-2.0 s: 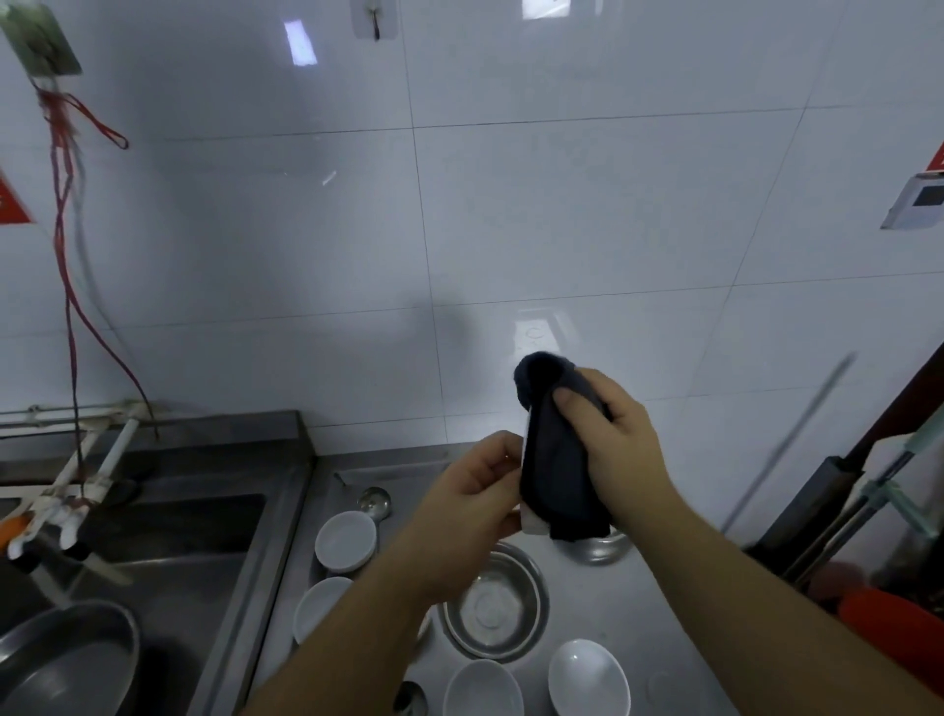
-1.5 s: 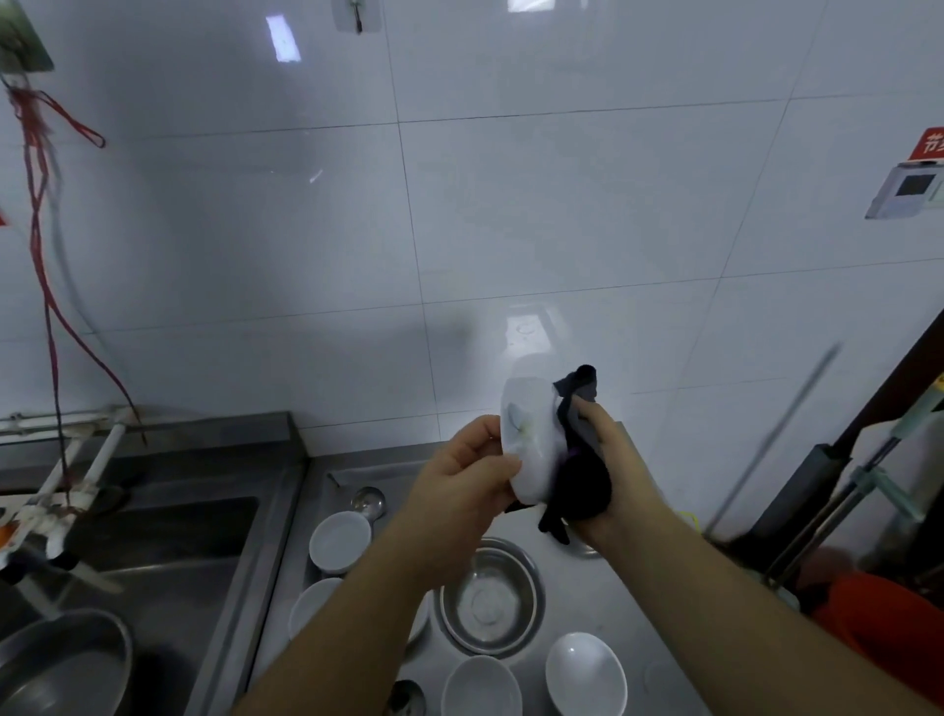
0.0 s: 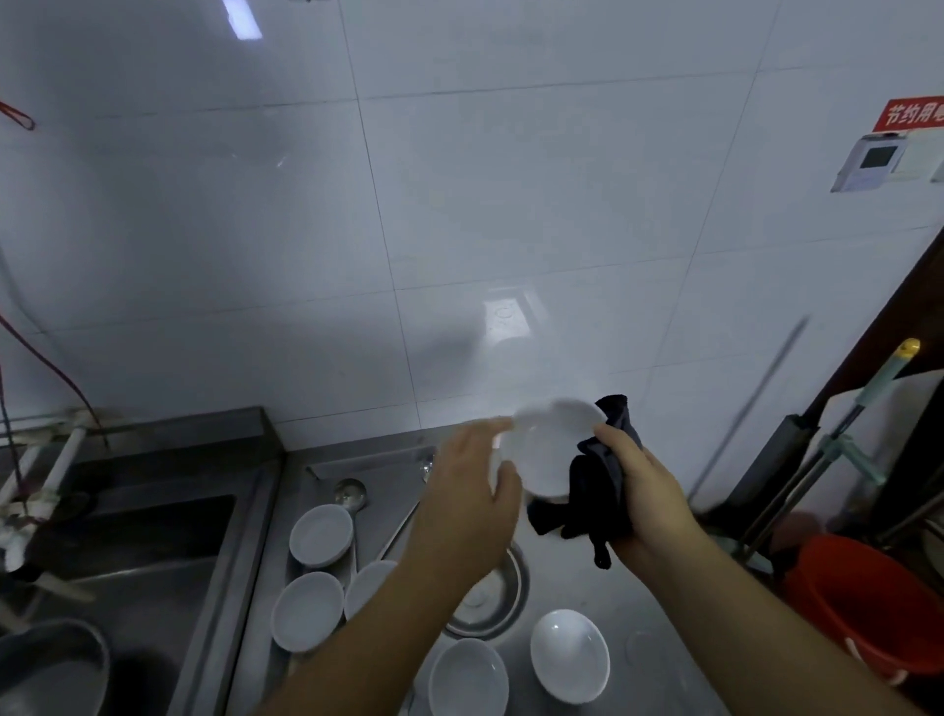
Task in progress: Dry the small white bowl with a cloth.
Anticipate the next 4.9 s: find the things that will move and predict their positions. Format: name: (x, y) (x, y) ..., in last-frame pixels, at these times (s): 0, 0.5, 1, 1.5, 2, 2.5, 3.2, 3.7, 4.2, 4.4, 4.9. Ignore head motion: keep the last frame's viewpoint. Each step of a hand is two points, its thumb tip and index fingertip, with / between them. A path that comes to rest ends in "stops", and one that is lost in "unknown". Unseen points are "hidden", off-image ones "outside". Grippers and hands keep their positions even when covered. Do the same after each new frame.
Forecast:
dark cloth with purple patch: (593, 487) (657, 551) (673, 573) (647, 579) (644, 574) (662, 613) (562, 536) (548, 511) (581, 556) (590, 550) (535, 493)
small white bowl: (553, 447) (605, 511) (622, 548) (606, 566) (602, 565) (604, 579) stops
small white bowl: (569, 655) (569, 655) (569, 655) (569, 655) (569, 655) (576, 658) (535, 551) (510, 497) (510, 482) (509, 489) (490, 489)
left hand: (508, 456)/(513, 419) (564, 504)/(573, 500) (588, 544)/(590, 541) (573, 563)/(580, 558) (567, 570)/(572, 566) (538, 635)/(547, 626) (548, 550)/(548, 545) (528, 491)/(524, 472) (533, 477)/(496, 448) (524, 487)/(500, 452) (520, 485)/(501, 456)
right hand: (592, 426)/(578, 428) (641, 506)/(639, 503) (659, 542)/(661, 546) (643, 572)/(649, 573) (634, 562)/(647, 569) (648, 589)/(657, 595) (561, 536)/(558, 506) (535, 494)/(514, 493) (511, 470)/(486, 478) (513, 472)/(501, 495) (516, 437)/(498, 452)

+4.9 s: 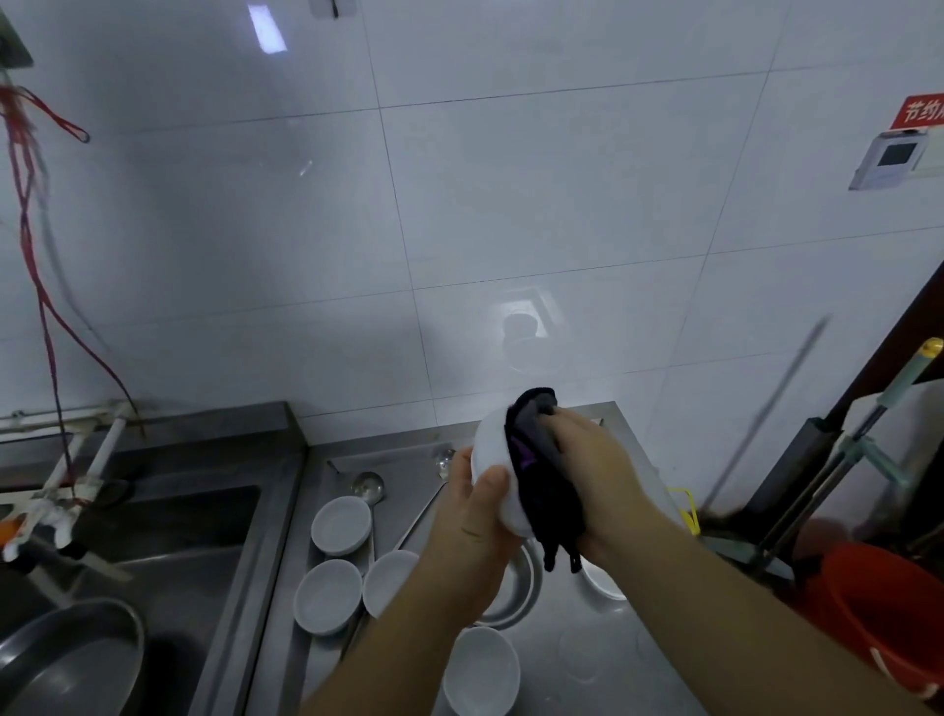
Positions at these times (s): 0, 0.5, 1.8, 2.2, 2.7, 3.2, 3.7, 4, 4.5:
dark cloth with purple patch: (544, 475) (576, 550) (595, 498) (576, 511) (529, 440) (565, 420) (577, 438) (556, 458) (567, 453)
small white bowl: (501, 468) (501, 478) (548, 438) (528, 431) (504, 457) (528, 428) (524, 427) (517, 404) (518, 435)
left hand: (529, 463)/(513, 443) (516, 469)/(500, 449) (493, 440)/(512, 468) (486, 441)/(510, 437) (501, 440)/(520, 436) (508, 430)/(526, 426) (504, 403)/(523, 404) (529, 428)/(536, 456) (537, 480)/(548, 491)
right hand: (527, 422)/(509, 436) (505, 454)/(488, 471) (587, 394)/(545, 415) (576, 413)/(538, 427) (526, 411)/(526, 420) (562, 361)/(532, 373) (564, 376)/(532, 389) (545, 399)/(513, 417) (566, 390)/(551, 410)

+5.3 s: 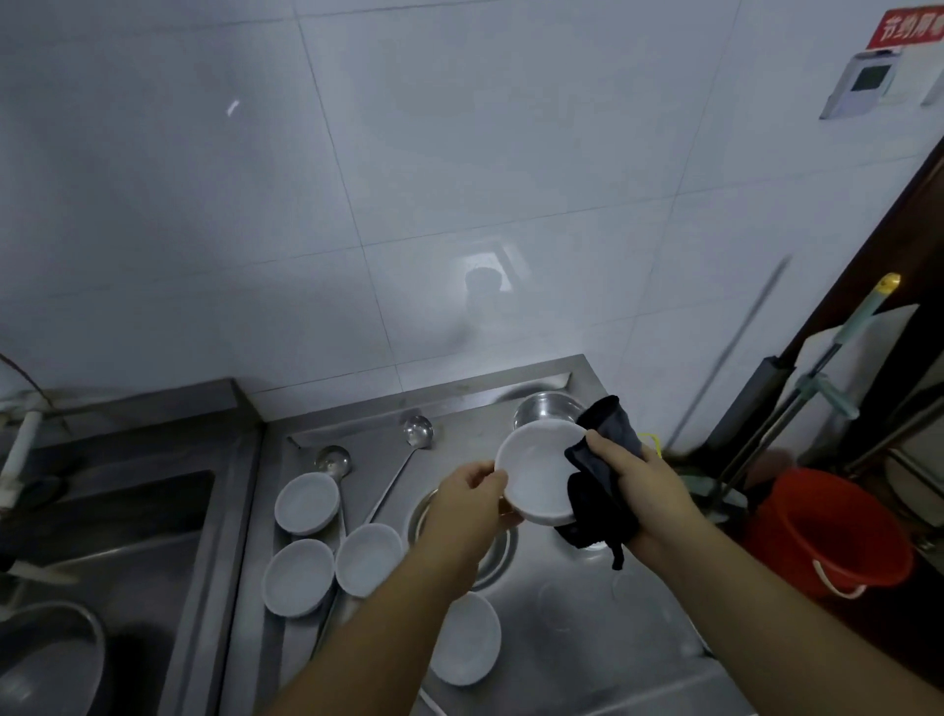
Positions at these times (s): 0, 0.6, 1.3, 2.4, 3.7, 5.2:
dark cloth with purple patch: (602, 484) (663, 526) (635, 510) (551, 563) (420, 511) (365, 448)
small white bowl: (541, 471) (606, 506) (597, 500) stops
small white bowl: (466, 639) (466, 639) (466, 639) (476, 628) (403, 533) (325, 445)
left hand: (498, 476)/(508, 474) (568, 505)/(571, 498) (563, 510)/(578, 498) (470, 602)/(454, 581) (413, 524)/(419, 513) (332, 442)/(354, 409)
right hand: (588, 435)/(588, 437) (641, 502)/(649, 499) (634, 510)/(644, 510) (533, 548)/(552, 557) (419, 516)/(413, 485) (356, 402)/(327, 394)

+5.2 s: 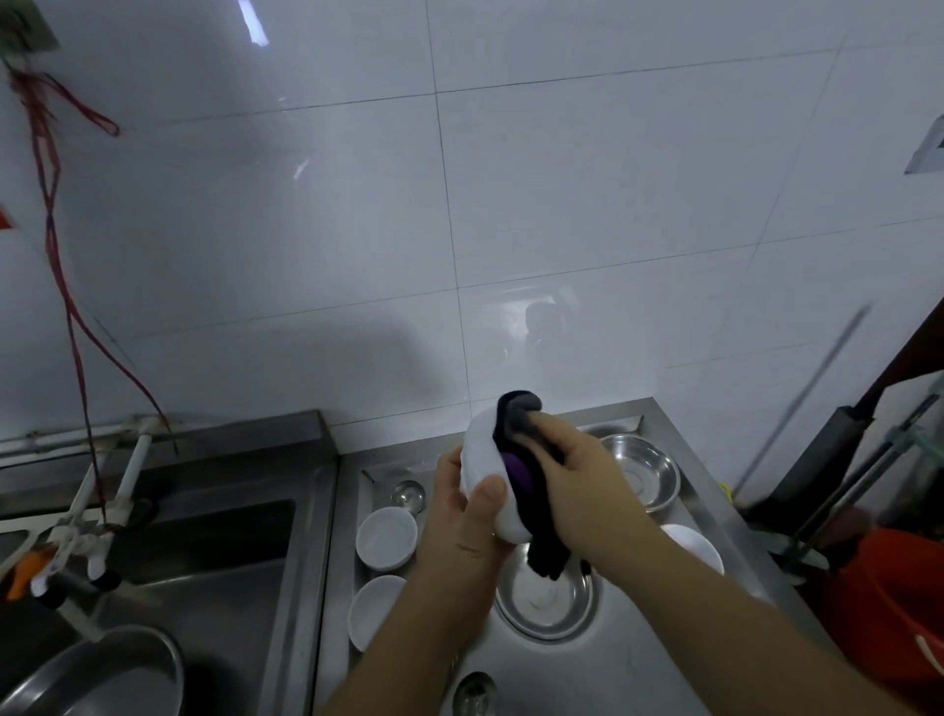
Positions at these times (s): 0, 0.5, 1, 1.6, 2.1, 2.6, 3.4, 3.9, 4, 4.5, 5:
dark cloth with purple patch: (528, 480) (577, 534) (554, 507) (598, 528) (587, 530) (574, 517) (539, 442) (553, 507) (553, 506) (542, 504) (525, 472)
small white bowl: (494, 475) (500, 477) (513, 459) (535, 470) (535, 459) (482, 469) (524, 499) (512, 449) (514, 449) (509, 452) (494, 440)
left hand: (518, 471)/(499, 442) (520, 471)/(505, 440) (542, 459)/(500, 422) (546, 505)/(503, 420) (496, 487)/(519, 484) (466, 456)/(476, 445) (507, 485)/(532, 473) (504, 454)/(516, 436) (509, 461)/(521, 429) (502, 453)/(519, 435) (500, 445)/(520, 437)
right hand: (515, 435)/(493, 426) (505, 443)/(492, 474) (528, 429)/(500, 423) (569, 430)/(536, 446) (580, 434)/(542, 441) (586, 439)/(567, 446) (529, 406)/(517, 406) (545, 433)/(502, 451) (544, 431)/(505, 445) (533, 430)/(507, 442) (524, 441)/(514, 430)

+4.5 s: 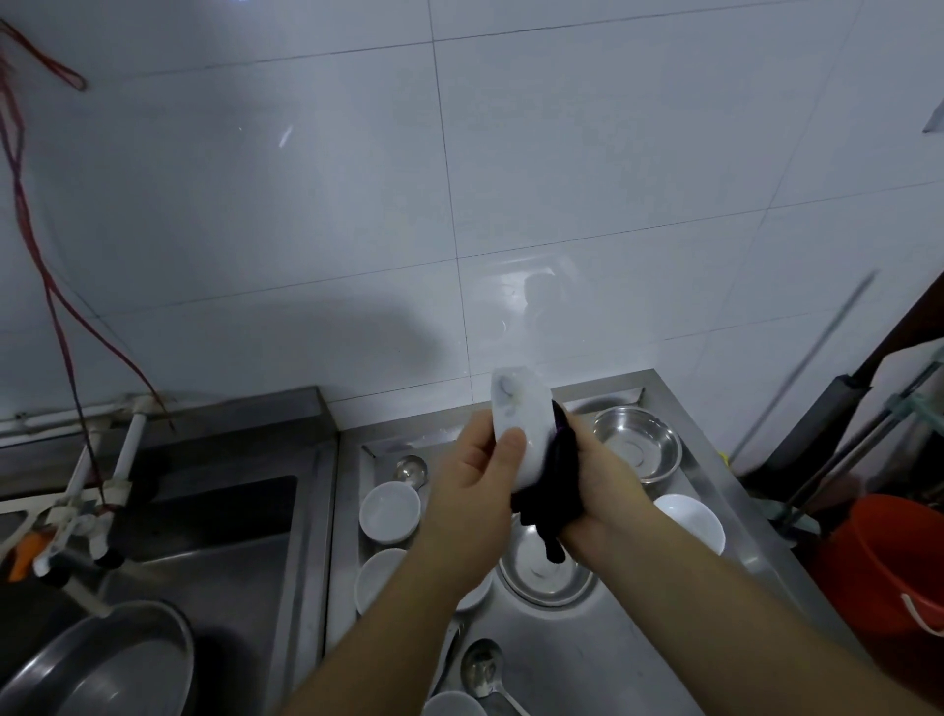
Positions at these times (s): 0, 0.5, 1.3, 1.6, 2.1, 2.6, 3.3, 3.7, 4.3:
dark cloth with purple patch: (553, 480) (537, 448) (573, 489) (591, 506) (643, 548) (745, 538) (775, 520) (754, 524) (746, 518)
small white bowl: (522, 428) (508, 416) (514, 451) (548, 471) (588, 510) (671, 506) (712, 517) (699, 521) (690, 519)
left hand: (515, 429)/(531, 410) (511, 420)/(530, 411) (552, 489)/(559, 496) (526, 471)/(537, 449) (542, 514)/(555, 506) (636, 501)/(648, 490) (685, 518)/(681, 514) (667, 521)/(672, 514) (666, 518)/(658, 515)
right hand: (544, 405)/(515, 417) (536, 416)/(525, 405) (544, 429)/(546, 430) (580, 443)/(575, 443) (629, 488)/(623, 484) (711, 493)/(715, 496) (755, 511)/(757, 495) (739, 519)/(746, 510) (736, 513)/(742, 507)

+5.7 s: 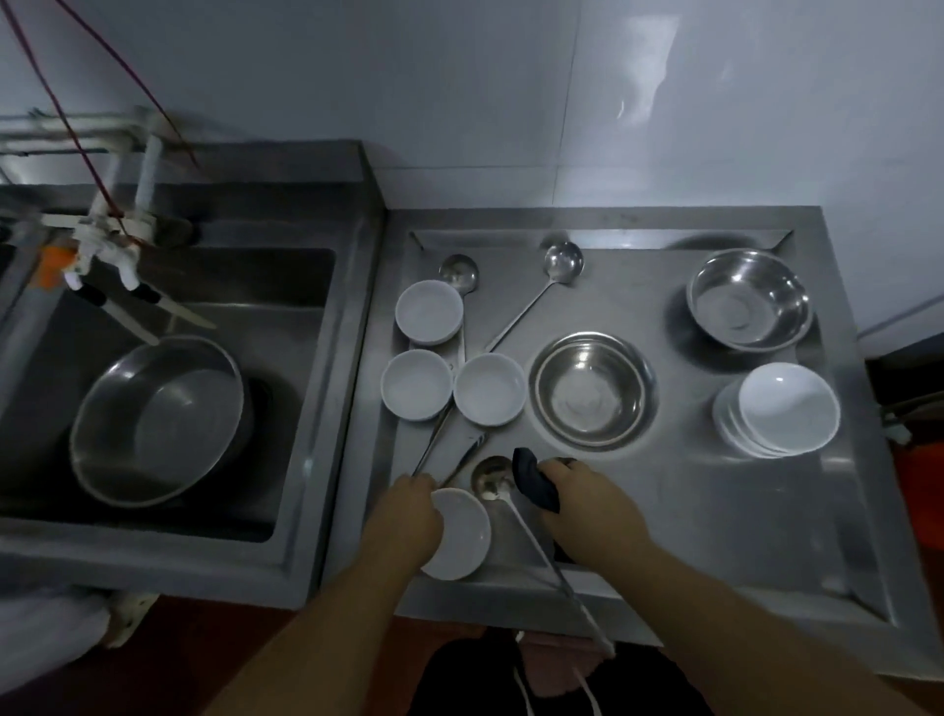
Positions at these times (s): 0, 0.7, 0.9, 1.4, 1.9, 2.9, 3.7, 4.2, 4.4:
dark cloth with purple patch: (535, 484) (522, 494) (527, 486) (547, 373) (660, 300) (780, 380) (801, 393) (726, 269) (703, 363)
small white bowl: (456, 533) (454, 535) (449, 514) (499, 367) (607, 284) (671, 287) (712, 256) (699, 220) (671, 244)
left hand: (428, 507)/(432, 491) (424, 507)/(430, 499) (426, 492)/(419, 484) (478, 381)/(486, 370) (607, 270)/(631, 283) (738, 275)/(661, 226) (796, 223)/(687, 214) (806, 180)/(703, 196) (724, 222)/(657, 206)
right hand: (543, 500)/(546, 488) (518, 506)/(527, 502) (513, 490)/(527, 489) (567, 341)/(563, 323) (651, 296)/(623, 262) (713, 279)/(667, 305) (707, 227)/(679, 280) (754, 180)/(718, 180) (712, 208)/(671, 226)

